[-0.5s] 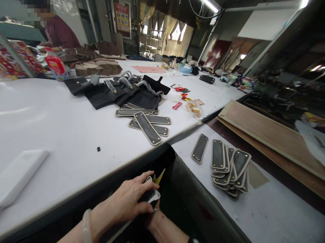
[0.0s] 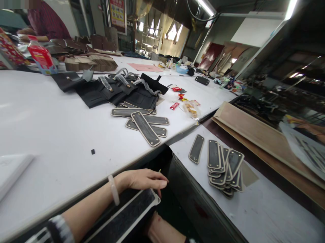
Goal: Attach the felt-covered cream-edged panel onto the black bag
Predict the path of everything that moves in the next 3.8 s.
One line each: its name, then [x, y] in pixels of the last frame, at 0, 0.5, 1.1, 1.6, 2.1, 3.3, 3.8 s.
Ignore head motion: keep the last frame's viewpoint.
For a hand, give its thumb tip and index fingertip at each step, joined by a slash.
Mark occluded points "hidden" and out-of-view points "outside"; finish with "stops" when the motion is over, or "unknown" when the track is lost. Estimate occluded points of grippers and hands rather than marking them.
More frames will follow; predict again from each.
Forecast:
yellow scraper with taped handle: hidden hidden [166, 215] [162, 211] [161, 212] [159, 211] [157, 210]
black bag with cream-edged felt panel: [124, 219] [126, 214] [129, 215] [129, 214] [130, 212] stops
left hand: [168, 190]/[168, 184] [168, 195]/[163, 199] [155, 209]/[167, 190] [154, 205]/[167, 178] [155, 202]/[167, 177] stops

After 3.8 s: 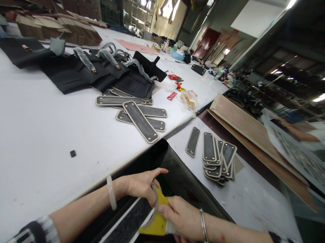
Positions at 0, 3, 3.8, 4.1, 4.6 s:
yellow scraper with taped handle: [159, 217] hidden [157, 183] [159, 184] [159, 188]
black bag with cream-edged felt panel: [128, 223] outside outside outside outside
left hand: [155, 212]/[168, 174] [149, 196]/[148, 206] [146, 195]/[147, 170] [146, 195]/[151, 178] [148, 196]/[153, 180]

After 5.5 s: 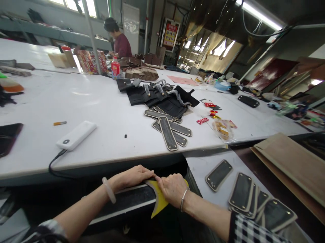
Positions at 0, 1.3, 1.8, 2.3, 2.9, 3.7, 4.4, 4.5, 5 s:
yellow scraper with taped handle: [161, 197] hidden hidden [125, 185] [93, 194] [97, 194] [107, 199] [109, 198] [131, 172]
black bag with cream-edged felt panel: [124, 202] hidden [107, 207] [101, 210] [97, 208] [94, 212] [101, 212] [103, 213] [106, 204]
left hand: [156, 173]/[157, 183] [68, 191]/[89, 183] [65, 206]/[91, 207] [74, 207]/[90, 196] [68, 210]/[57, 198] [72, 208]/[78, 192] [66, 204]/[87, 193] [65, 199]/[90, 192] [76, 207]/[90, 190]

